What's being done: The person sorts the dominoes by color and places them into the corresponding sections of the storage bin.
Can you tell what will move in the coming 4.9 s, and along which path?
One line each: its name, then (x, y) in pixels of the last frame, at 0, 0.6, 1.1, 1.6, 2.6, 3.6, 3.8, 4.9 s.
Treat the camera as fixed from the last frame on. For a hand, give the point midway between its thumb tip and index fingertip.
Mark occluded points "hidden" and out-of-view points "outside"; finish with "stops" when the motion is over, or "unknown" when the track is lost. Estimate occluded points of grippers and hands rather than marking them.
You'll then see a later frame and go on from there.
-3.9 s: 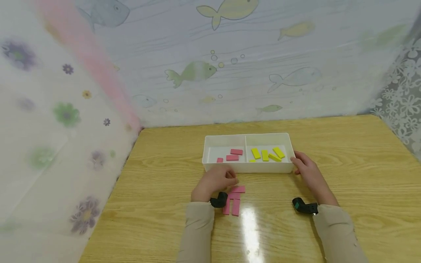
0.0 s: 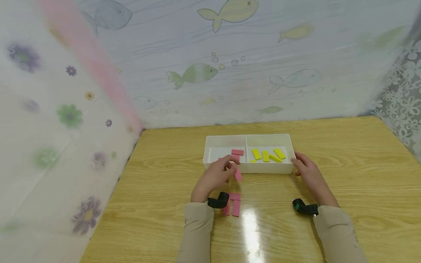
pink domino: (237, 175) (231, 164) (228, 159) (224, 153) stops
left hand: (236, 167) (229, 162) (223, 156) (219, 153) (222, 154) (221, 153) (221, 153) (232, 163)

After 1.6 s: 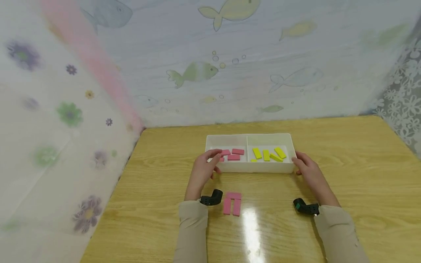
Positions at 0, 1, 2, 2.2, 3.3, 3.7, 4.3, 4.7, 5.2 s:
pink domino: (234, 196) (234, 196) (234, 196) (234, 196) (234, 196) (234, 196) (234, 196) (236, 195) (247, 193)
left hand: (220, 153) (222, 153) (222, 153) (222, 153) (233, 162) (233, 175) (231, 182) (236, 182) (246, 187)

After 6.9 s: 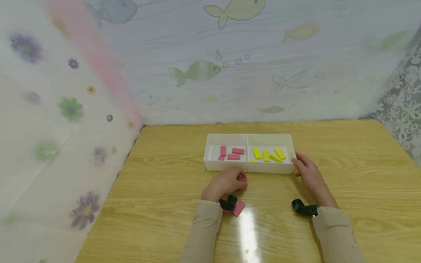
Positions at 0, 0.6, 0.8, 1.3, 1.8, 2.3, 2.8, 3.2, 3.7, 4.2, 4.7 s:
pink domino: (244, 180) (243, 178) (243, 178) (238, 176) (230, 179) (224, 178) (220, 174) (218, 173) (217, 166) (213, 163) (212, 159)
left hand: (243, 183) (243, 181) (243, 181) (239, 176) (231, 174) (225, 173) (220, 168) (219, 166) (216, 160) (212, 155) (211, 152)

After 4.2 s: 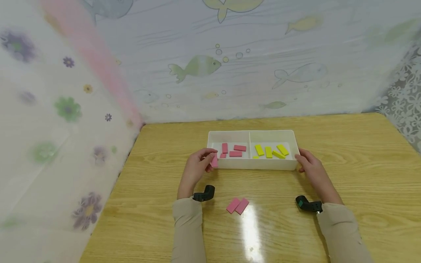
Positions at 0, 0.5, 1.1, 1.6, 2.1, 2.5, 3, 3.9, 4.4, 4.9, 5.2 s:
pink domino: (214, 161) (214, 157) (211, 152) (208, 153) (211, 152) (214, 152) (217, 151) (217, 153) stops
left hand: (214, 153) (212, 150) (206, 149) (202, 151) (206, 150) (210, 152) (214, 153) (218, 151) stops

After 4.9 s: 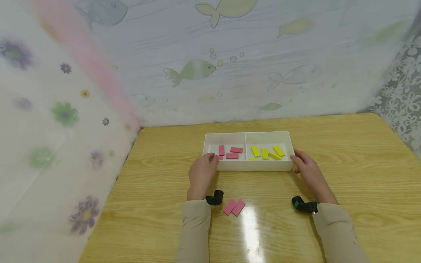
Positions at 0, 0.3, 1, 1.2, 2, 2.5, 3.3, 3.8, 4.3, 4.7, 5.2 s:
left hand: (214, 155) (214, 155) (215, 155) (215, 155) (211, 154) (217, 154) (230, 167) (240, 181) (240, 182) (238, 184) (244, 195)

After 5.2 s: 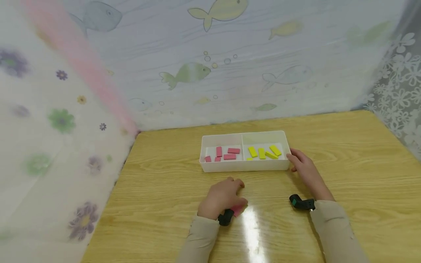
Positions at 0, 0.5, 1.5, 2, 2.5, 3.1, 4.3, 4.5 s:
pink domino: (237, 210) hidden hidden hidden hidden hidden (228, 178) (230, 172)
left hand: (242, 195) (244, 199) (242, 184) (240, 188) (240, 190) (239, 186) (224, 175) (224, 172)

